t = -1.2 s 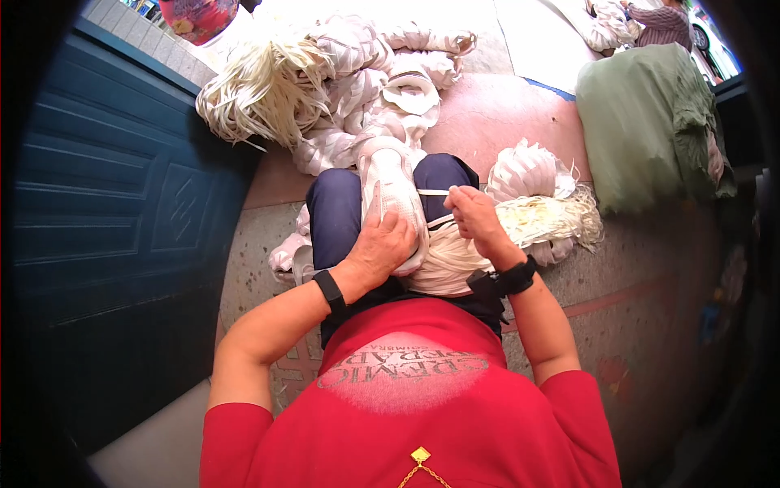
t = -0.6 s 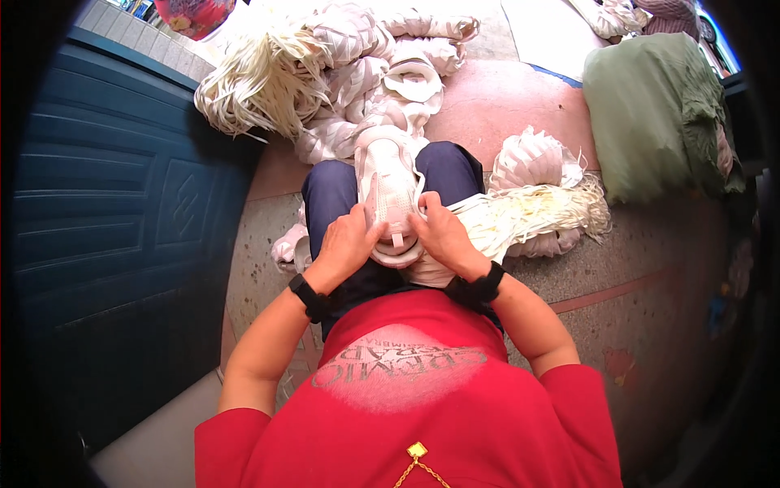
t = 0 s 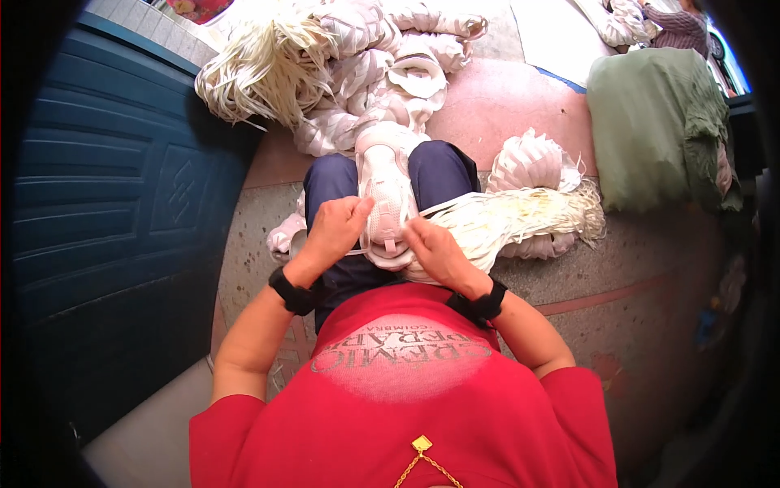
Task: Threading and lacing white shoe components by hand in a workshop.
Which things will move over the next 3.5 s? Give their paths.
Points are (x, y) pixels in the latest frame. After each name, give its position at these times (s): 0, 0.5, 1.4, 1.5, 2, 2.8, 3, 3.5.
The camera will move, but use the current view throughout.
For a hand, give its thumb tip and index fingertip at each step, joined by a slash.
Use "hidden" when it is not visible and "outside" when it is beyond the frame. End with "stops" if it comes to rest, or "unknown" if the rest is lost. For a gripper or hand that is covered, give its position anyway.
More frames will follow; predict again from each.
flat white shoelace: (403, 210) (405, 217) (392, 179) (392, 180) (385, 181) (387, 176) (389, 173) (381, 172)
left hand: (372, 207)/(364, 209) (409, 226)/(403, 233) (386, 180)/(381, 178) (386, 180)/(381, 178) (380, 188)/(372, 178) (277, 150)/(278, 150) (122, 190)/(125, 189) (110, 198)/(112, 202)
right hand: (403, 234)/(408, 234) (408, 200)/(395, 217) (403, 178)/(404, 178) (402, 178)/(405, 179) (399, 178)/(395, 174) (429, 186)/(432, 170) (528, 165)/(522, 158) (700, 169)/(700, 152)

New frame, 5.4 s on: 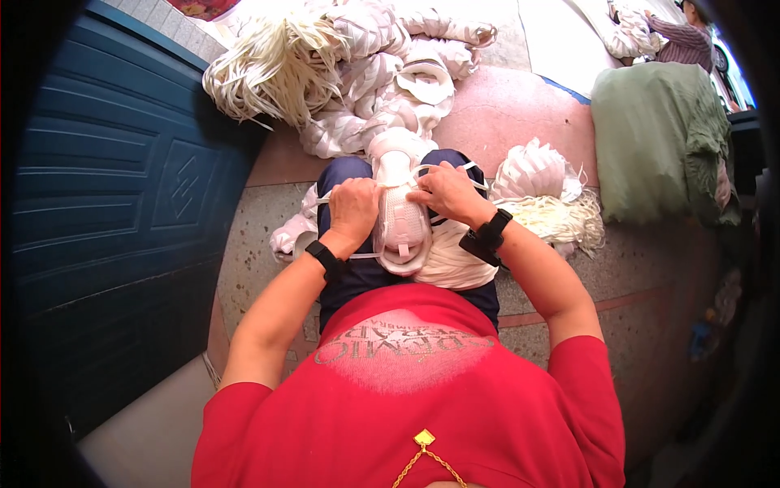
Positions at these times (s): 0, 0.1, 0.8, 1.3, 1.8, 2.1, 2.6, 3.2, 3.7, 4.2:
flat white shoelace: (397, 184) (397, 185) (399, 189) (397, 190) (397, 190) (394, 191) (391, 188) (402, 189) (414, 177) (403, 182)
left hand: (385, 191)/(374, 191) (390, 202)/(376, 196) (381, 200)/(382, 193) (381, 200)/(383, 191) (382, 199)/(384, 191) (384, 200)/(384, 194) (380, 201)/(382, 194) (398, 212)/(404, 199) (416, 184)/(411, 192) (398, 178)/(395, 171)
right hand: (417, 194)/(428, 194) (418, 195)/(428, 195) (425, 193)/(422, 191) (420, 203)/(420, 199) (421, 201)/(424, 199) (412, 198)/(405, 193) (402, 200)/(404, 199) (417, 213)/(425, 213) (420, 173)/(408, 170) (414, 169)/(403, 168)

